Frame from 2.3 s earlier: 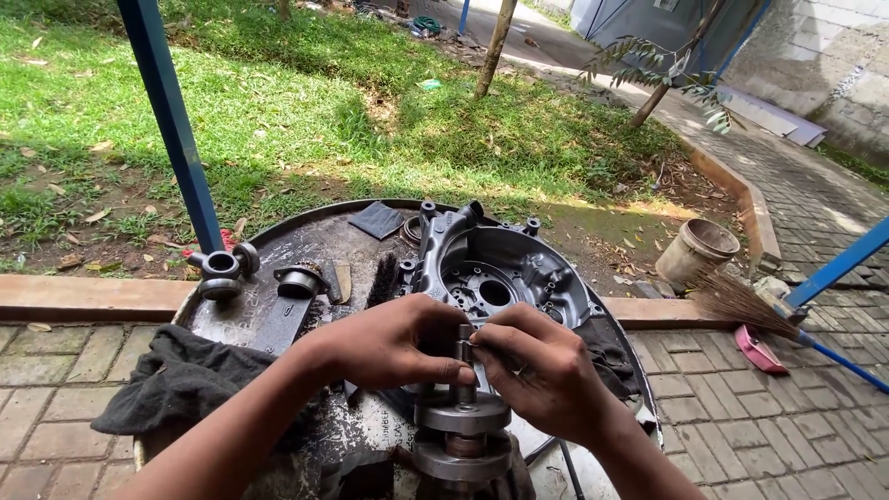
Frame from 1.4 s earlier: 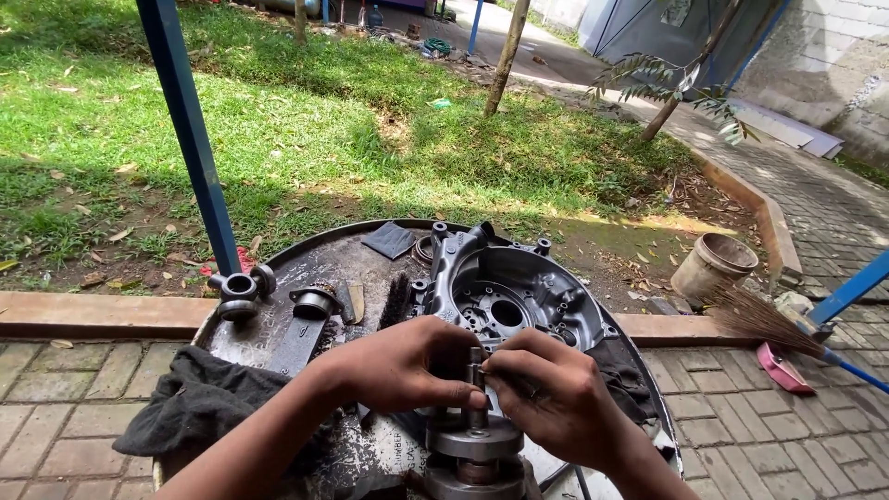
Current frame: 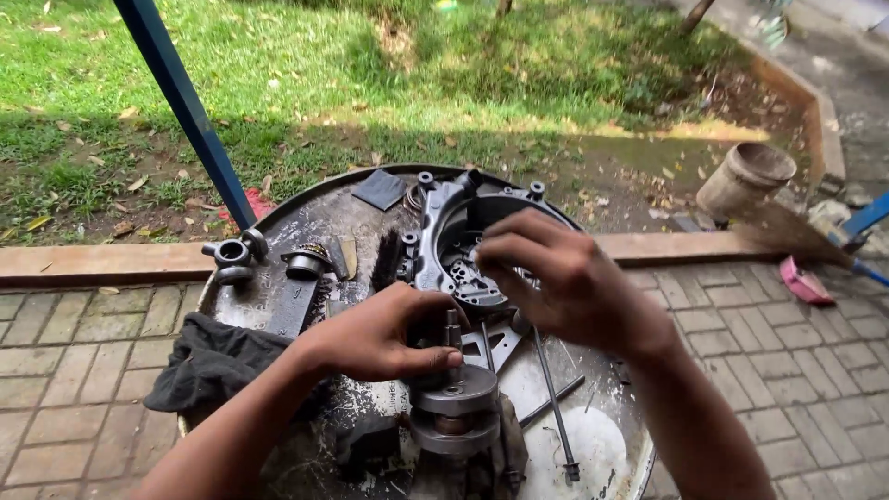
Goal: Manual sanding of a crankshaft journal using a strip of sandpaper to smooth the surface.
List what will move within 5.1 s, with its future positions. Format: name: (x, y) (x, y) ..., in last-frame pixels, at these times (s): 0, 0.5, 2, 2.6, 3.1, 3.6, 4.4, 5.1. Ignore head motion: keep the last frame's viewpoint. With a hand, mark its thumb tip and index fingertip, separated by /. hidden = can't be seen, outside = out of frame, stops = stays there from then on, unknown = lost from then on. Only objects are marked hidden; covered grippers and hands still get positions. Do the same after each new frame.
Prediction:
steel crankshaft: (454, 401) (460, 393) (447, 391) (442, 392) (440, 399) (438, 400) (461, 421) (458, 432)
left hand: (464, 355)/(460, 343) (479, 352)/(456, 329) (454, 352)/(437, 335) (462, 361)/(437, 339) (464, 372)/(438, 341) (466, 354)/(445, 325) (474, 371)/(496, 317) (468, 384)/(491, 300)
right hand: (488, 265)/(471, 262) (484, 273)/(482, 258) (459, 323)/(450, 315) (449, 339)/(442, 328) (452, 335)/(442, 323) (452, 317)/(447, 309) (484, 348)/(481, 334) (475, 366)/(469, 352)

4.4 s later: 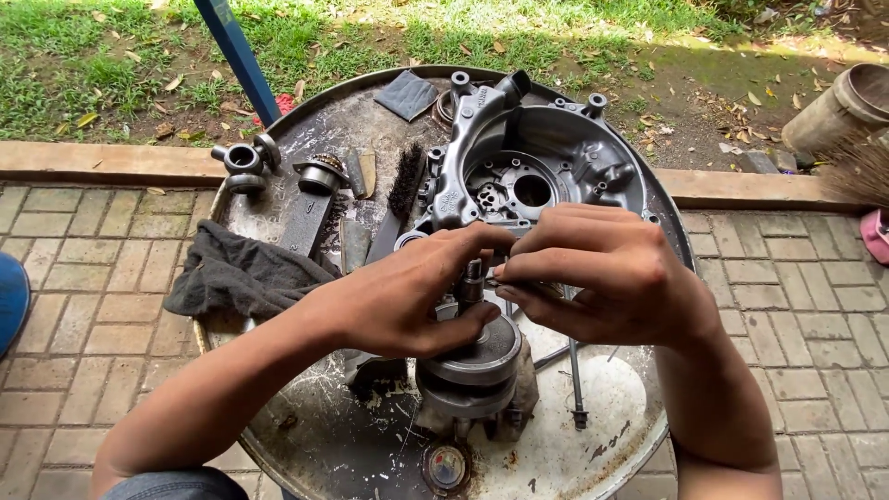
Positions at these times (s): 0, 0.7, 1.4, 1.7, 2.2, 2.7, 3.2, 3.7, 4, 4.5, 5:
steel crankshaft: (469, 364) (464, 375) (461, 378) (462, 374) (460, 370) (460, 360) (463, 360) (462, 346) stops
left hand: (490, 313)/(524, 255) (482, 326)/(521, 235) (476, 332)/(519, 226) (476, 327)/(521, 222) (473, 324)/(522, 214) (476, 319)/(519, 207) (479, 309)/(511, 226) (477, 299)/(508, 214) (473, 300)/(506, 212) (471, 308)/(506, 218) (467, 298)/(511, 220)
right hand: (505, 290)/(503, 274) (491, 309)/(486, 293) (486, 310)/(479, 294) (486, 313)/(478, 302) (471, 298)/(463, 283) (476, 302)/(462, 282) (490, 247)/(494, 226) (475, 260)/(470, 239) (481, 274)/(465, 250) (484, 291)/(458, 283) (483, 281)/(466, 249)

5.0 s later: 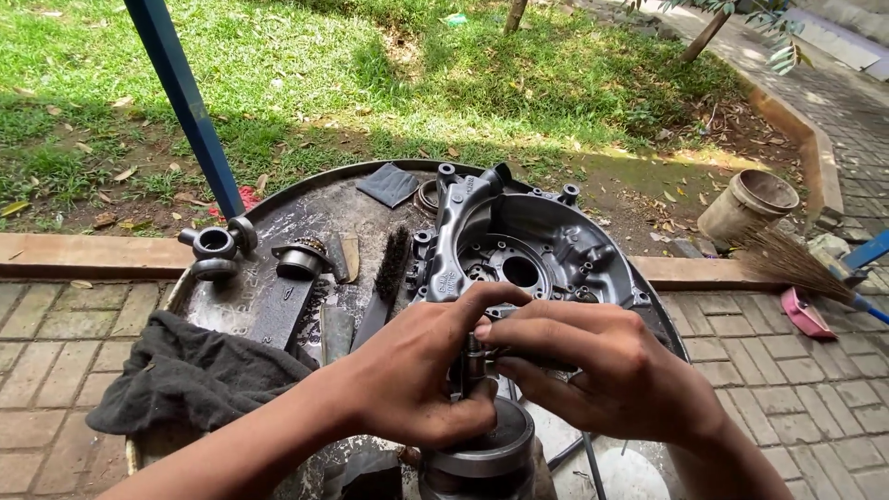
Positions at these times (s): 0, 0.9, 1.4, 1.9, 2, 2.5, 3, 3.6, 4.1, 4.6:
steel crankshaft: (476, 453) (474, 458) (473, 461) (473, 454) (473, 453) (480, 455) (485, 458) (494, 464) (491, 477) (484, 478)
folded gray sandpaper strip: hidden hidden hidden hidden hidden hidden (535, 347) (531, 329) (525, 343) (536, 380)
left hand: (482, 393)/(526, 301) (477, 395)/(524, 286) (464, 392)/(524, 304) (461, 386)/(518, 287) (463, 389)/(517, 290) (463, 387)/(523, 294) (479, 394)/(532, 292) (511, 410)/(546, 281) (491, 423)/(557, 296) (474, 422)/(557, 298)
right hand: (505, 371)/(485, 335) (492, 362)/(491, 348) (495, 375)/(493, 362) (491, 353)/(489, 348) (492, 354)/(488, 348) (486, 356)/(491, 342) (490, 360)/(497, 347) (511, 366)/(518, 351) (523, 390)/(525, 366) (497, 387)/(503, 368)

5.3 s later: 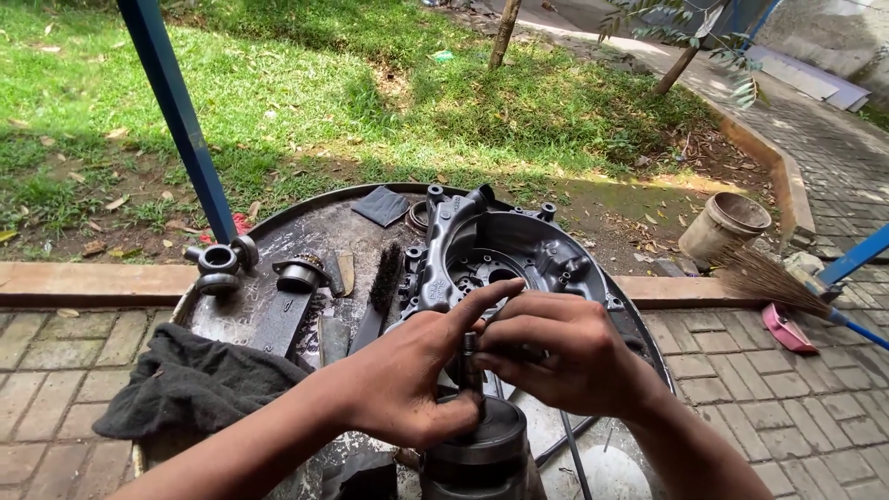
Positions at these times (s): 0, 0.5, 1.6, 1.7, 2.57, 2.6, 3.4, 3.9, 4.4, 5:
steel crankshaft: (474, 447) (475, 449) (483, 465) (483, 465) (497, 474) (495, 476) (484, 480) (482, 490) (480, 492) (489, 484)
folded gray sandpaper strip: (517, 354) (517, 352) (514, 342) (513, 359) (512, 303) (512, 305) (508, 306) (507, 309) (504, 311) (526, 310)
left hand: (464, 404)/(523, 281) (464, 404)/(523, 280) (476, 410)/(521, 286) (479, 403)/(523, 283) (490, 422)/(490, 409) (490, 422)/(489, 409) (508, 404)/(500, 404) (484, 400)/(508, 391) (494, 417)/(504, 411) (509, 428)/(523, 336)
right hand: (481, 363)/(487, 345) (482, 363)/(487, 345) (485, 345)/(496, 334) (491, 331)/(495, 314) (509, 261)/(512, 249) (508, 260)/(511, 249) (501, 267)/(502, 257) (498, 267)/(497, 259) (496, 271)/(496, 264) (554, 294)/(574, 289)

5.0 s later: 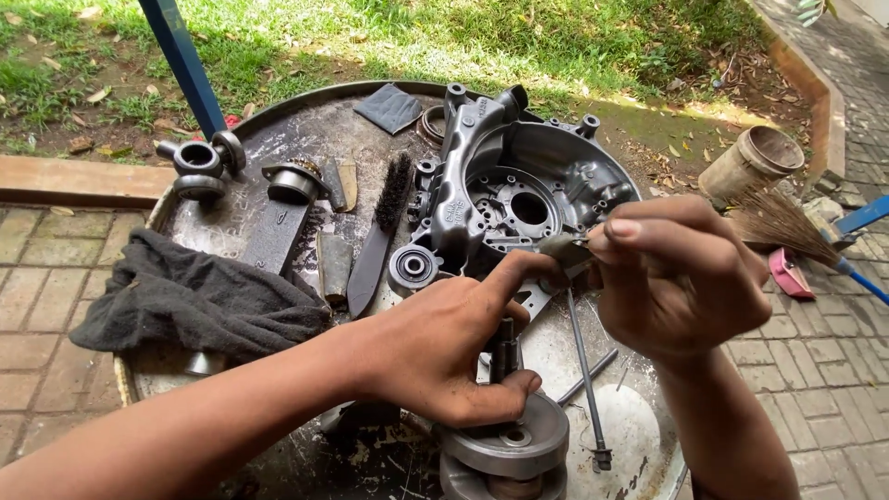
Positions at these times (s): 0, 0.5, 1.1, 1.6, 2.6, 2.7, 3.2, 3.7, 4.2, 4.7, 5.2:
steel crankshaft: (504, 444) (506, 441) (499, 441) (500, 438) (495, 437) stops
folded gray sandpaper strip: (567, 253) (556, 268) (522, 304) (529, 294) (521, 345) (516, 349) (505, 346) (526, 320) (528, 313) (520, 326) (519, 355)
left hand: (531, 385)/(557, 283) (532, 381)/(549, 260) (522, 375)/(535, 306) (528, 380)/(567, 234) (509, 387)/(581, 264) (511, 390)/(581, 264) (500, 393)/(557, 324) (522, 391)/(526, 334) (522, 404)/(525, 333) (514, 416)/(489, 355) (513, 414)/(499, 356)
right hand: (608, 235)/(633, 231) (585, 270)/(597, 270) (546, 345)/(530, 307) (540, 304)/(528, 291) (530, 362)/(537, 343) (519, 365)/(526, 350) (512, 363)/(517, 344) (527, 330)/(537, 314) (537, 326)/(542, 298) (531, 343)/(535, 313) (530, 359)/(507, 334)

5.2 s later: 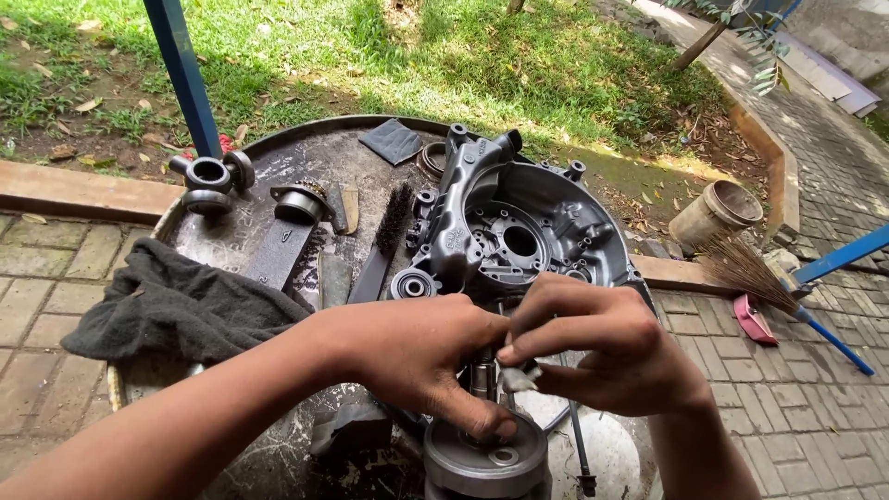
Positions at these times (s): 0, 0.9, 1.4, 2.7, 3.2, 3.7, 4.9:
left hand: (509, 435)/(493, 381) (511, 434)/(490, 375) (510, 434)/(485, 379) (508, 430)/(499, 359) (502, 428)/(502, 361) (495, 428)/(498, 360) (502, 429)/(506, 357)
right hand: (528, 380)/(505, 357) (518, 387)/(516, 367) (511, 393)/(507, 367) (512, 364)/(508, 357) (513, 392)/(515, 387) (503, 388)/(504, 379) (538, 387)/(525, 368)

